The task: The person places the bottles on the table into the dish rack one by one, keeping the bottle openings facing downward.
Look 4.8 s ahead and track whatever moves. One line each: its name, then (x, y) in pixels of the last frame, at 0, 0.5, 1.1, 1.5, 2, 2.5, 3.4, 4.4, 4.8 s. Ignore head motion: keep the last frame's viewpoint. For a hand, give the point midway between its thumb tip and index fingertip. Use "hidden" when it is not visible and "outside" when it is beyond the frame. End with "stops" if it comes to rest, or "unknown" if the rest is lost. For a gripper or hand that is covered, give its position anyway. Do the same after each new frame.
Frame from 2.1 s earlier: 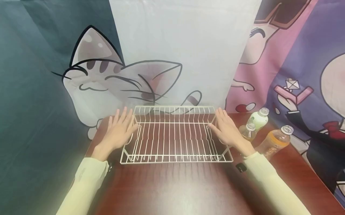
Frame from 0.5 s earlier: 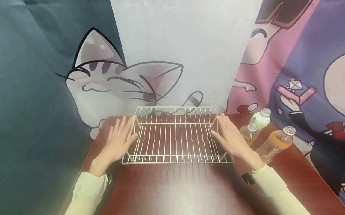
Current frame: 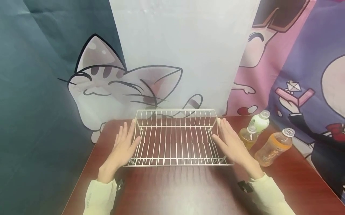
bottle with yellow and red label: (247, 138) (247, 138) (247, 138) (247, 138) (247, 143) (248, 142) (253, 138) (225, 145) (200, 153)
left hand: (135, 128) (138, 132) (138, 135) (135, 138) (136, 138) (136, 138) (136, 137) (148, 138) (170, 149)
right hand: (217, 127) (247, 124) (254, 134) (254, 139) (249, 143) (249, 143) (252, 136) (223, 142) (201, 151)

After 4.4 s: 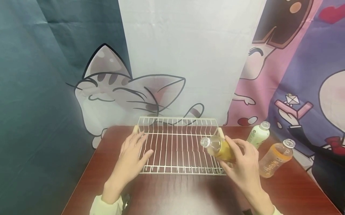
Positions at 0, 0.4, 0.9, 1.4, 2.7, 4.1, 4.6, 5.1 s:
bottle with yellow and red label: (225, 150) (200, 158) (189, 164) (190, 164) (189, 151) (185, 137) (177, 129) (165, 123)
left hand: (149, 143) (170, 154) (181, 165) (182, 165) (177, 158) (143, 140) (129, 146) (127, 147)
right hand: (223, 149) (201, 158) (189, 164) (188, 164) (209, 144) (196, 122) (187, 113) (174, 107)

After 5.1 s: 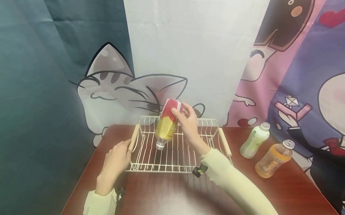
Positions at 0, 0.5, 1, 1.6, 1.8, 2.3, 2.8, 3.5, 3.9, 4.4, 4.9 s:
bottle with yellow and red label: (168, 122) (161, 116) (158, 113) (152, 116) (151, 118) (149, 126) (149, 128) stops
right hand: (176, 107) (168, 99) (163, 97) (157, 101) (154, 103) (150, 110) (150, 114) stops

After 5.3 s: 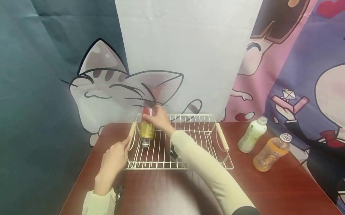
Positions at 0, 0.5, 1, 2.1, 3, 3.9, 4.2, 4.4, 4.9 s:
right hand: (148, 110) (156, 102) (175, 102) (237, 152) (276, 154) (280, 155) (276, 155) stops

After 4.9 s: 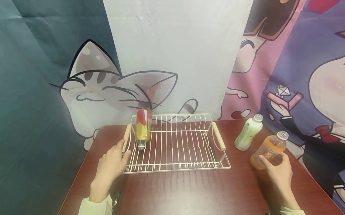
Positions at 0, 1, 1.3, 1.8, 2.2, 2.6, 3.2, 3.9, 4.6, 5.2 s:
clear bottle with orange label: (269, 150) (274, 147) (272, 144) (266, 143) (256, 148) (236, 149) (206, 155) (197, 157) (196, 153) (190, 139)
left hand: (125, 145) (125, 146) (125, 146) (125, 146) (131, 143) (146, 146) (165, 153) (184, 159) (181, 156) (174, 149)
right hand: (271, 154) (275, 151) (271, 148) (268, 149) (258, 149) (241, 151) (216, 155) (203, 157) (201, 153) (213, 136)

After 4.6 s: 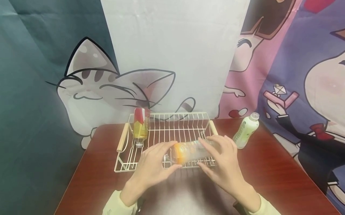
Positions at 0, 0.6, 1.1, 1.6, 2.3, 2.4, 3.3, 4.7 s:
clear bottle with orange label: (193, 151) (187, 138) (190, 139) (189, 137) (184, 132) (184, 132) (175, 121) (160, 119)
left hand: (179, 154) (171, 147) (174, 151) (175, 153) (177, 155) (176, 156) (148, 140) (127, 139)
right hand: (199, 151) (210, 134) (209, 128) (205, 123) (193, 110) (191, 110) (179, 97) (163, 99)

